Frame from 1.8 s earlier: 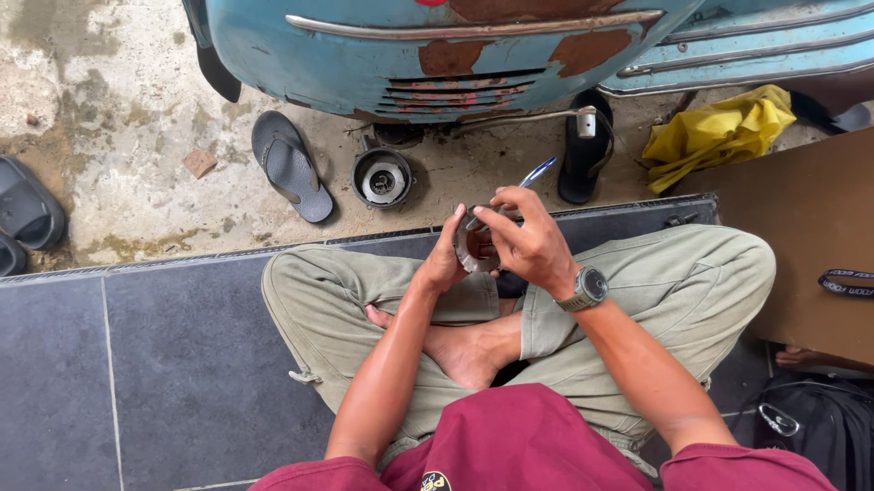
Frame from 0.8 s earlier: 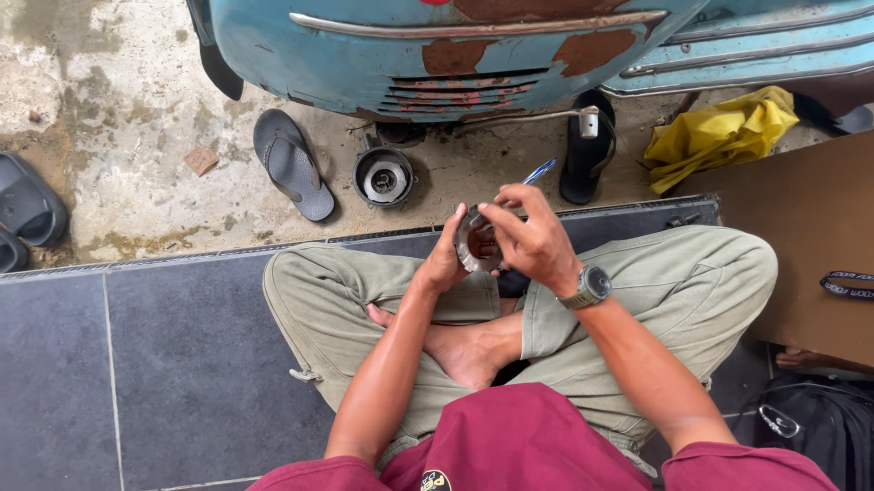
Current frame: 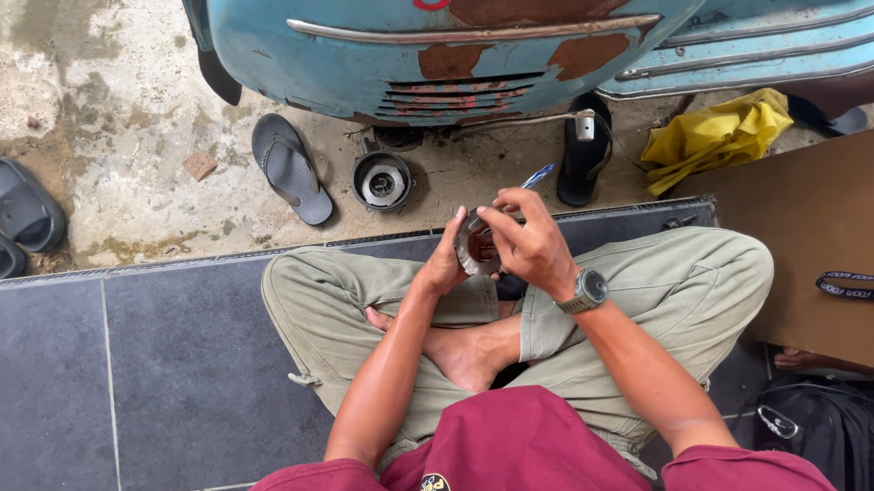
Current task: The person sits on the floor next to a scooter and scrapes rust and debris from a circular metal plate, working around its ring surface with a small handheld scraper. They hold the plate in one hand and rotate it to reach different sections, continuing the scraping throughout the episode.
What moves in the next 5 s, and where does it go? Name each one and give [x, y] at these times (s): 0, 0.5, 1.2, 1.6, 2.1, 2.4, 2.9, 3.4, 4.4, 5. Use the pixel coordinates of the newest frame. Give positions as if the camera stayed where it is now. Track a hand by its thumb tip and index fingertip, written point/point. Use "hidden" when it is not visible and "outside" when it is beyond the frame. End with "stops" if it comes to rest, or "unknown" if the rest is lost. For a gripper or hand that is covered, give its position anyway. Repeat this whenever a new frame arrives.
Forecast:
flat metal ring plate: [482, 244] [484, 242] [482, 241] [481, 242] [480, 242] [475, 242] [471, 209] [485, 216] [500, 233] [490, 238]
small blue-handled scraping brush: [513, 196] [522, 186] [519, 191] [511, 200] [518, 193] [513, 196] [555, 195] [542, 193] [546, 188] [533, 206]
left hand: [457, 206]/[502, 219] [456, 207]/[502, 222] [456, 205]/[502, 222] [453, 205]/[503, 217] [454, 205]/[505, 220] [452, 207]/[499, 212] [424, 192]/[456, 198] [449, 207]/[473, 225] [465, 219]/[503, 214] [450, 214]/[502, 216]
right hand: [492, 218]/[479, 210] [500, 208]/[489, 200] [495, 213]/[484, 206] [488, 225]/[473, 219] [495, 215]/[478, 209] [492, 220]/[475, 215] [544, 198]/[534, 185] [514, 198]/[505, 188] [520, 204]/[510, 196] [508, 216]/[495, 210]

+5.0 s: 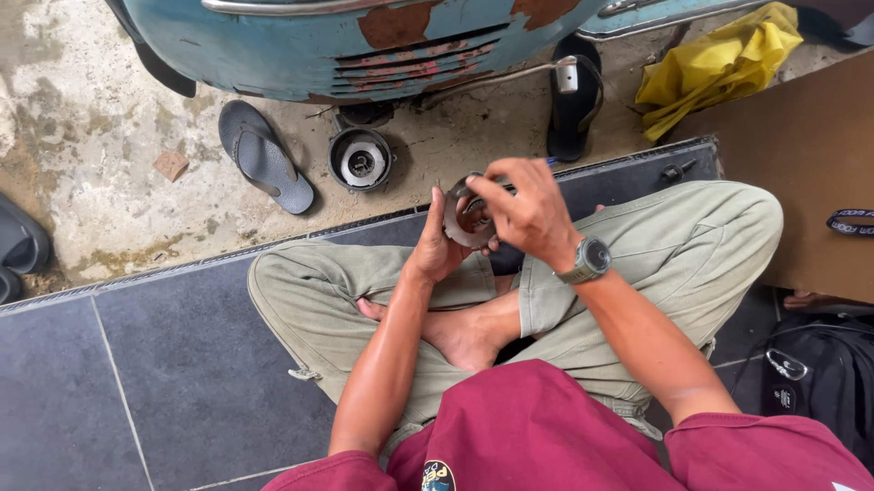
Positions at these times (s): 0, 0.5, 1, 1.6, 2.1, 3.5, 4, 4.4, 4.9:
flat metal ring plate: [472, 211] [467, 209] [470, 212] [469, 211] [511, 330] [534, 428] [532, 427] [508, 292] [504, 182]
small blue-handled scraping brush: [508, 175] [515, 171] [510, 175] [521, 185] [618, 308] [637, 423] [638, 431] [633, 256] [605, 89]
left hand: [428, 191]/[483, 187] [417, 187]/[477, 185] [423, 187]/[481, 190] [411, 182]/[487, 180] [436, 296]/[540, 288] [453, 386]/[567, 382] [466, 377]/[575, 393] [446, 244]/[557, 250] [456, 128]/[549, 145]
right hand: [483, 187]/[469, 182] [489, 179]/[477, 174] [482, 184]/[470, 179] [486, 190]/[472, 184] [567, 297]/[543, 291] [588, 419]/[559, 408] [591, 423]/[558, 415] [577, 261]/[544, 262] [565, 119]/[523, 111]

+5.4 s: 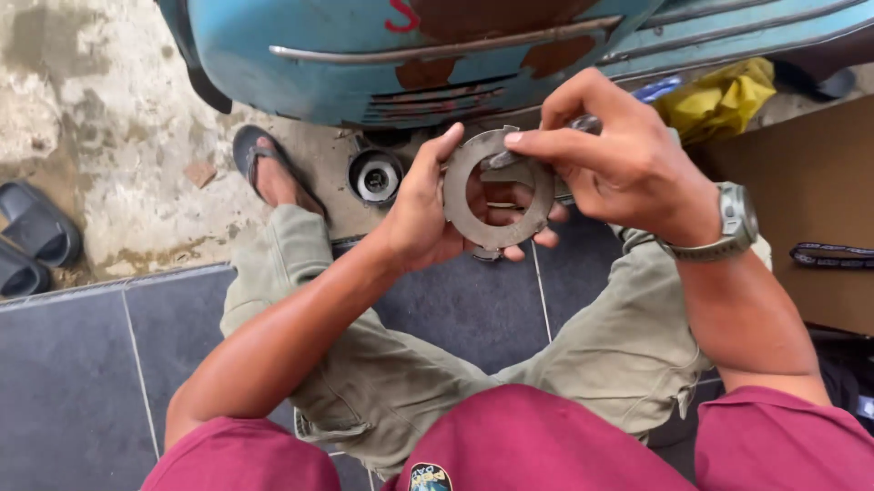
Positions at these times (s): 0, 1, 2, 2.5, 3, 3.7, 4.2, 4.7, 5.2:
flat metal ring plate: [498, 190] [495, 185] [506, 182] [505, 184] [511, 186] [516, 185] [521, 186] [527, 185] [532, 183]
small blue-handled scraping brush: [584, 124] [603, 89] [590, 88] [593, 93] [602, 95] [614, 67] [607, 78] [603, 78] [623, 69]
left hand: [454, 126]/[547, 158] [454, 134]/[537, 155] [468, 133]/[545, 157] [467, 133]/[547, 156] [473, 130]/[555, 156] [476, 127]/[561, 150] [479, 127]/[568, 162] [483, 126]/[574, 153] [489, 124]/[579, 153]
right hand: [571, 155]/[516, 143] [575, 134]/[535, 123] [573, 137]/[532, 123] [563, 138]/[529, 124] [552, 139]/[532, 119] [573, 119]/[546, 104] [581, 142]/[538, 121] [571, 143]/[539, 119] [584, 121]/[556, 109]

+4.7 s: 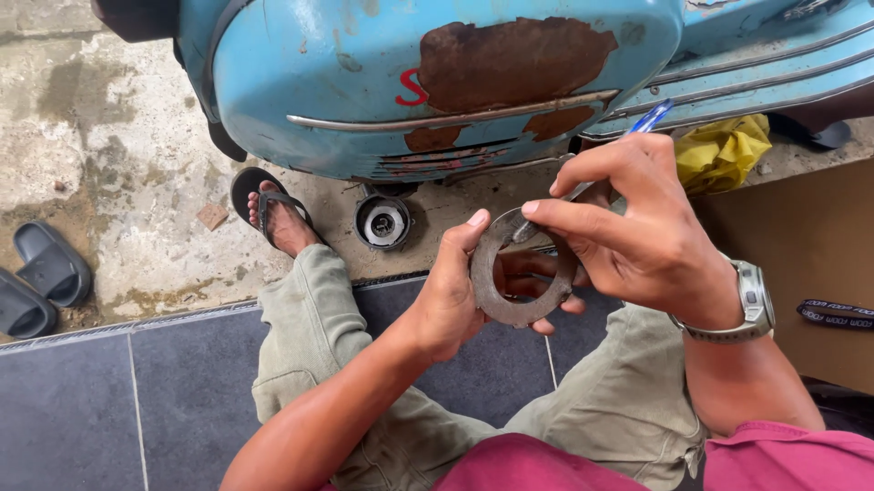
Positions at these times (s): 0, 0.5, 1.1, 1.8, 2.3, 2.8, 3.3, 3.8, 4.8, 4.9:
flat metal ring plate: [523, 267] [528, 263] [521, 252] [511, 258] [505, 256] stops
small blue-handled scraping brush: [593, 175] [612, 166] [616, 166] [589, 152] [579, 154] [574, 150] [583, 144] [590, 140] [602, 132] [593, 139]
left hand: [478, 213]/[568, 234] [484, 209]/[573, 231] [482, 204]/[563, 220] [468, 209]/[554, 224] [459, 208]/[546, 218] stops
right hand: [565, 230]/[531, 214] [576, 209]/[548, 203] [580, 204]/[553, 192] [556, 204]/[533, 193] [549, 207]/[526, 190] [540, 206]/[516, 193] [545, 199]/[524, 184] [547, 197]/[528, 182] [555, 187]/[539, 171] [551, 196]/[531, 181]

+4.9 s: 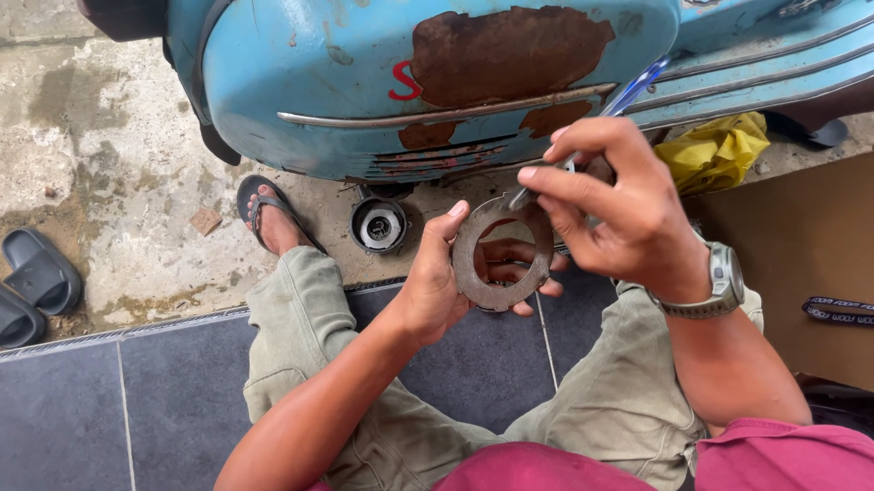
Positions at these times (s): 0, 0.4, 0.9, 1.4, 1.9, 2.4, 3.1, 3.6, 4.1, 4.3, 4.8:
flat metal ring plate: [503, 252] [504, 252] [503, 250] [504, 251] [507, 252] [536, 211] [538, 212] [540, 204] [521, 215] [511, 226] [500, 221]
small blue-handled scraping brush: [589, 135] [597, 129] [595, 128] [595, 129] [578, 185] [598, 148] [607, 146] [610, 137] [582, 142] [567, 156] [586, 151]
left hand: [456, 204]/[543, 215] [456, 204]/[544, 212] [456, 202]/[545, 211] [457, 203]/[545, 212] [465, 206]/[517, 188] [485, 488]/outside outside/[592, 469] [365, 210]/[476, 194] [384, 191]/[483, 172] [437, 191]/[524, 190] [442, 196]/[509, 185]
right hand: [548, 192]/[528, 177] [551, 185]/[534, 169] [549, 185]/[532, 169] [549, 188]/[532, 169] [546, 207]/[542, 181] [580, 175]/[608, 144] [582, 176]/[617, 142] [584, 170]/[624, 135] [564, 176]/[587, 144] [542, 182]/[553, 155] [547, 173]/[531, 153]

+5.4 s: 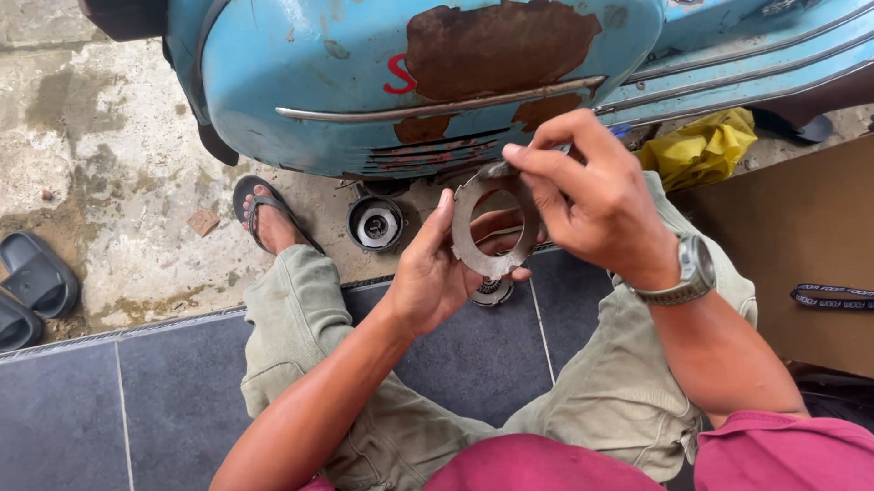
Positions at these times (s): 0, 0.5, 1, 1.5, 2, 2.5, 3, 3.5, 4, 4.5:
small blue-handled scraping brush: [561, 150] [562, 154] [551, 161] [544, 165] [545, 164] [550, 157] [549, 158] [548, 160] [552, 162] [558, 166]
right hand: [528, 169]/[511, 155] [532, 177]/[513, 161] [525, 190]/[499, 173] [521, 197]/[494, 178] [519, 194]/[495, 178] [524, 184]/[501, 170] [524, 184]/[498, 170] [523, 185]/[497, 171] [524, 192]/[500, 175] [522, 195]/[501, 177]

